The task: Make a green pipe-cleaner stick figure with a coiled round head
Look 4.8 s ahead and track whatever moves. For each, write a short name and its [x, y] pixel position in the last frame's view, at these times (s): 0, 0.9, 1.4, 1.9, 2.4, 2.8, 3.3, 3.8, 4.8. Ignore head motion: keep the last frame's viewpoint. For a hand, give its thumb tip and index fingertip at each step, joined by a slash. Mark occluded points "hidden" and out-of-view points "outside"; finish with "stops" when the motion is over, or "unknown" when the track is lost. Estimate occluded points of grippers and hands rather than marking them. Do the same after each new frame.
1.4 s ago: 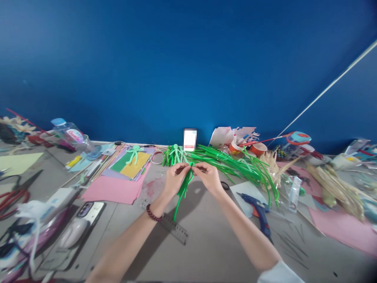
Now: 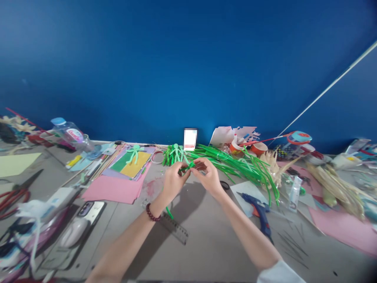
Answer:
right hand: [193, 169]/[195, 163] [199, 164]/[199, 163] [196, 167]/[194, 165] [200, 168]/[195, 165] [199, 169]/[193, 167] [199, 169]/[194, 169] [198, 171]/[193, 171] [198, 169]/[194, 169] [198, 167]/[195, 166]

